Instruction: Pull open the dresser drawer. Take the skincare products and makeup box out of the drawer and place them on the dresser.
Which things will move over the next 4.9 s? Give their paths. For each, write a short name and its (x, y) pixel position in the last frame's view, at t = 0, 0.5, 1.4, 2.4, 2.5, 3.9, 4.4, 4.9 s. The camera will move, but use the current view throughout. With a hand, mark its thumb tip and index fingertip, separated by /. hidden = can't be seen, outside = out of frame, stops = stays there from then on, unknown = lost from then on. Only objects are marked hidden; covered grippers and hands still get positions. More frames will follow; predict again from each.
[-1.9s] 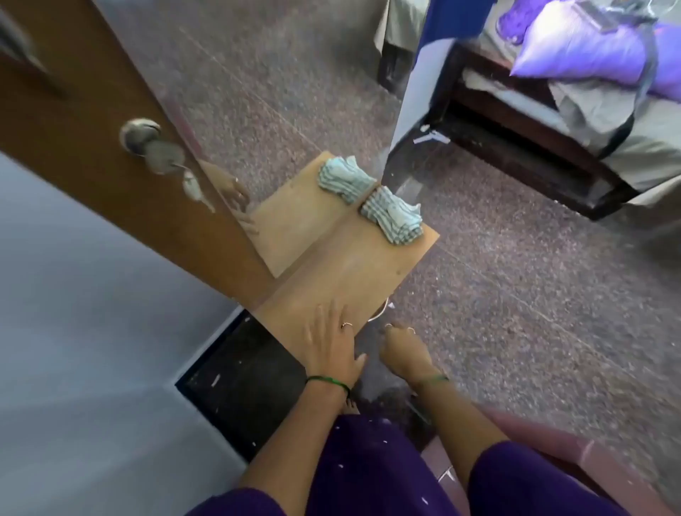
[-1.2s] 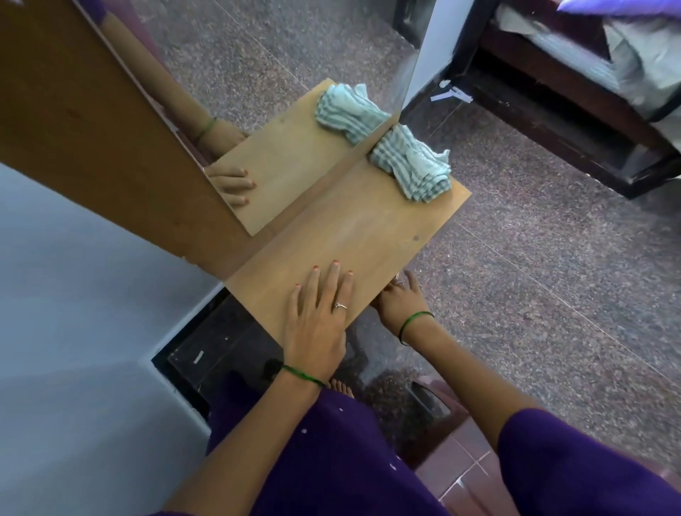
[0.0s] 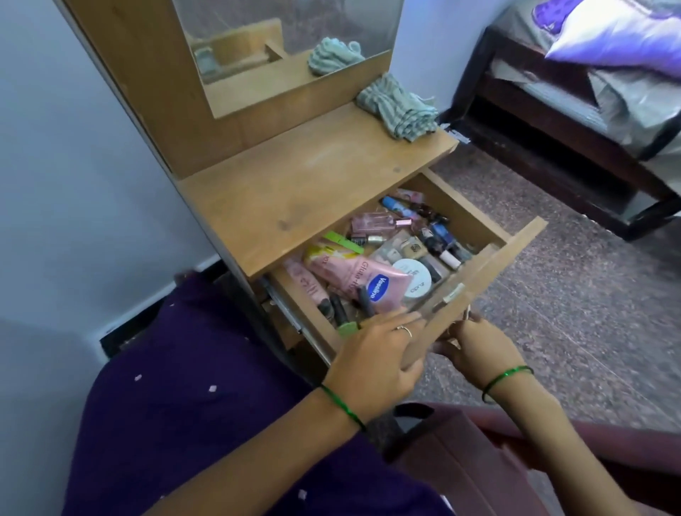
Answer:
wooden dresser drawer: (402, 271) (414, 293) (414, 302) stops
pink Vaseline tube: (359, 276) (359, 276) (379, 297) (287, 126) (258, 123) (176, 105) (170, 104) (170, 104)
small round white jar: (413, 278) (413, 278) hidden (433, 303) (432, 302) (244, 160) stops
left hand: (419, 355)/(424, 321) (455, 396)/(462, 352) (352, 300)/(358, 275) (314, 153)/(285, 134) (286, 145)/(255, 121) (219, 174)/(167, 146) (262, 194)/(194, 150) (353, 290)/(355, 268)
right hand: (424, 344)/(426, 335) (476, 378)/(462, 369) (417, 303)/(419, 305) (423, 307)/(438, 279) (421, 316)/(435, 281) (231, 171)/(246, 137) (332, 179)/(340, 153) (420, 279)/(408, 278)

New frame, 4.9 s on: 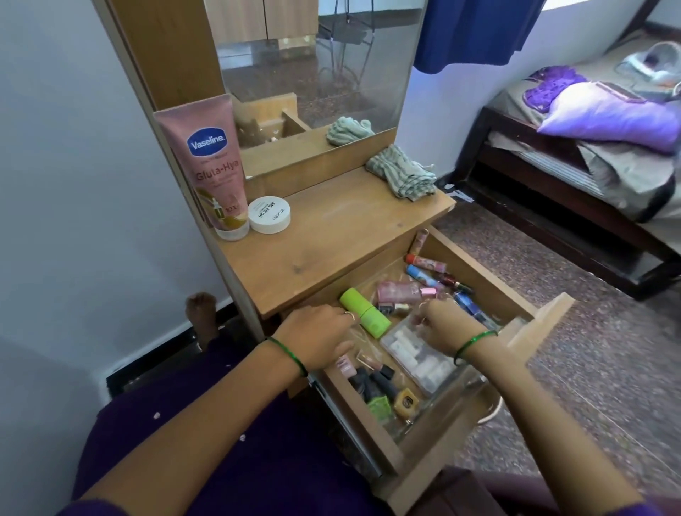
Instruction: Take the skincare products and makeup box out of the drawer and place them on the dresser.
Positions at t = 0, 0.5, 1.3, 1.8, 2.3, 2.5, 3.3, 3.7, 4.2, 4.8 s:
clear plastic makeup box: (421, 352) (430, 359) (428, 329) (396, 244) (356, 201) (351, 195) (342, 192) stops
pink bottle with white cap: (345, 364) (345, 364) (345, 364) (345, 364) (345, 364) (345, 364) (345, 364) (345, 364) (345, 364) (358, 337)
left hand: (358, 333)/(360, 313) (351, 331)/(338, 327) (340, 328)/(341, 326) (339, 328)/(340, 327) (340, 331)/(340, 326) (338, 330)/(339, 328) (337, 331)/(334, 332) (334, 331)/(341, 322) (340, 355)/(337, 331) (360, 332)/(356, 309)
right hand: (422, 326)/(411, 325) (383, 353)/(394, 315) (417, 319)/(410, 311) (419, 223)/(411, 214) (377, 200)/(382, 201) (370, 193)/(377, 199) (358, 189)/(366, 207) (376, 205)/(388, 208) (357, 323)/(374, 312) (358, 324)/(373, 321)

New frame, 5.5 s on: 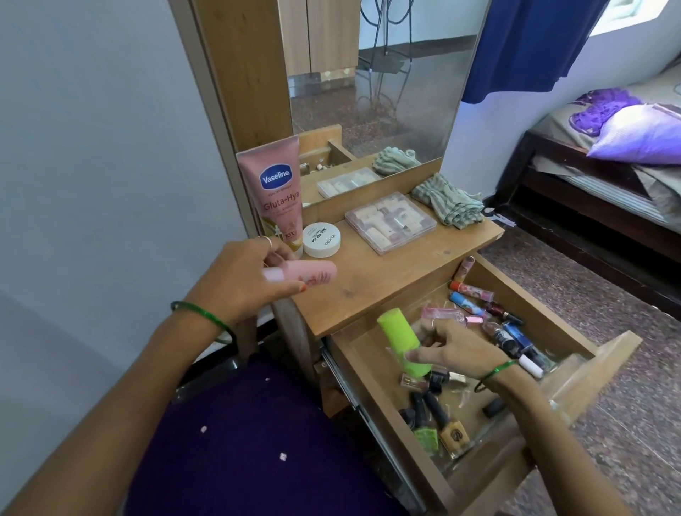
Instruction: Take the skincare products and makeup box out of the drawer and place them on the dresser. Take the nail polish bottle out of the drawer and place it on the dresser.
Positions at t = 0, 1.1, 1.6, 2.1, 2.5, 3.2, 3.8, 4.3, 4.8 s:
pink bottle with white cap: (301, 273) (291, 250) (291, 244) (286, 241) stops
lime green stick container: (404, 342) (323, 247) (320, 246) (314, 246) stops
pink perfume bottle: (447, 316) (447, 316) (447, 316) (447, 316) (447, 316) (438, 320) (458, 332) (500, 310) (502, 311)
glitter nail polish with dark cap: (447, 379) (447, 379) (447, 379) (447, 379) (447, 379) (447, 379) (447, 379) (458, 378) (467, 362)
left hand: (305, 287)/(296, 259) (306, 253)/(281, 216) (310, 265)/(286, 251) (302, 266)/(279, 253) (300, 273)/(282, 261) (316, 296)/(280, 277) (389, 318)/(383, 308) (444, 379)/(435, 367) (458, 366)/(445, 356)
right hand: (402, 359)/(405, 350) (315, 266)/(328, 244) (321, 272)/(331, 250) (314, 271)/(323, 250) (319, 276)/(327, 253) (457, 326)/(451, 311) (454, 339)/(459, 315) (486, 310)/(514, 291) (487, 310)/(512, 289)

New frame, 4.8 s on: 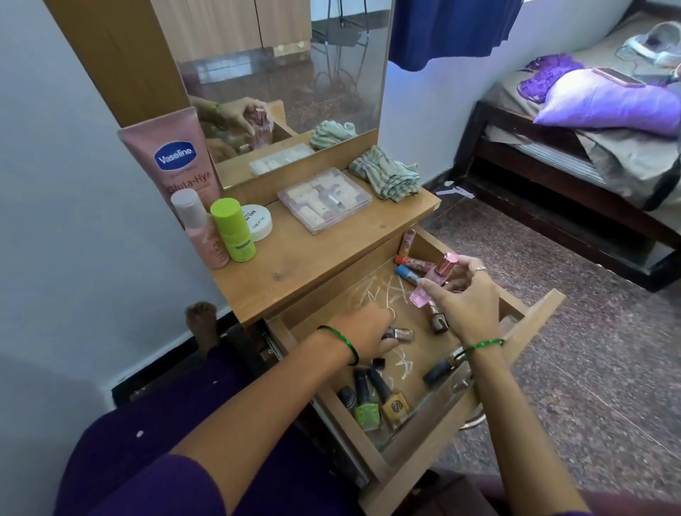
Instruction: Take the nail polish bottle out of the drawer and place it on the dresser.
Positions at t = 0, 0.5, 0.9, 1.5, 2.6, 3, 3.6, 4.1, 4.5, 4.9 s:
pink perfume bottle: (434, 281) (403, 278) (300, 204) (269, 189) stops
glitter nail polish with dark cap: (397, 334) (230, 283) (227, 269) (236, 271) (228, 264) stops
pink and yellow lip balm: (406, 241) (406, 241) (406, 241) (406, 241) (406, 241) (408, 242) (422, 250) (297, 206) (288, 208) (286, 206)
left hand: (396, 339)/(384, 331) (259, 288)/(242, 273) (241, 269)/(222, 251) (245, 278)/(226, 260) (241, 285)/(221, 270) (241, 283)/(216, 265) stops
right hand: (421, 281)/(443, 259) (390, 281)/(404, 258) (297, 215)/(293, 180) (290, 205)/(284, 175) (425, 262)/(422, 265) (403, 250)/(408, 244) (415, 249)/(420, 242) (291, 203)/(291, 181) (287, 215)/(285, 189) (287, 212)/(283, 175)

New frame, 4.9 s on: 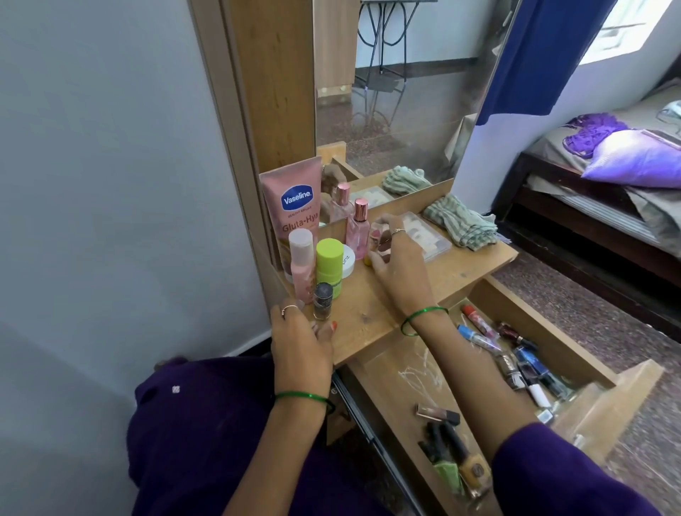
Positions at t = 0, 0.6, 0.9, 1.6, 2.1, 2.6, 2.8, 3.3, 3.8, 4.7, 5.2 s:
small peach bottle with black cap: (436, 414) (436, 414) (436, 414) (444, 412) (427, 320) (392, 268) (385, 263) (386, 256) stops
pink and red lip balm: (480, 321) (480, 321) (480, 321) (485, 314) (479, 322) (477, 312) (475, 312) (468, 313) (478, 308) (364, 254) (363, 254)
left hand: (332, 318)/(304, 300) (369, 338)/(348, 313) (446, 372)/(447, 339) (441, 406)/(435, 392) (431, 329)/(426, 324) (391, 273)/(386, 269) (388, 271)/(382, 265) (381, 267)/(376, 255) (392, 309)/(391, 291) (415, 373)/(415, 364) (414, 371)/(414, 369)
right hand: (375, 252)/(376, 217) (451, 276)/(454, 259) (481, 332)/(484, 321) (472, 335)/(479, 327) (469, 326)/(480, 312) (467, 322)/(475, 298) (465, 323)/(474, 298) (469, 324)/(465, 297) (467, 310)/(483, 289) (371, 250)/(365, 243) (371, 247)/(362, 237)

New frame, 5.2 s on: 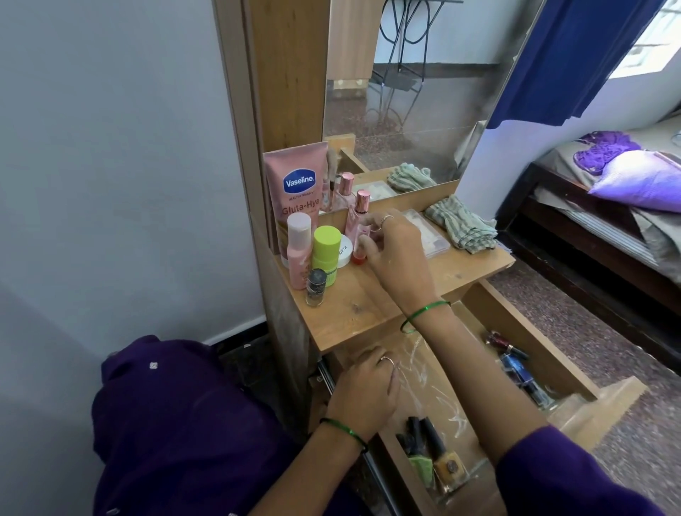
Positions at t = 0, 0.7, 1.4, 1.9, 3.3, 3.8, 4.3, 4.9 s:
blue lip balm: (461, 340) (461, 340) (465, 331) (461, 331) (457, 325) (457, 324) (457, 322) (454, 313)
green nail polish bottle: (419, 460) (419, 460) (419, 460) (419, 461) (360, 264) (354, 262) stops
left hand: (399, 366)/(400, 365) (398, 363)/(402, 364) (425, 406)/(409, 405) (425, 432)/(413, 413) (366, 232)/(363, 224) (359, 225)/(353, 218) (404, 254)/(390, 242) (405, 386)/(394, 371)
right hand: (369, 239)/(361, 229) (500, 340)/(500, 333) (461, 338)/(472, 336) (459, 337)/(467, 333) (455, 334)/(466, 330) (456, 334)/(464, 328) (454, 333)/(458, 326) (450, 322)/(453, 309)

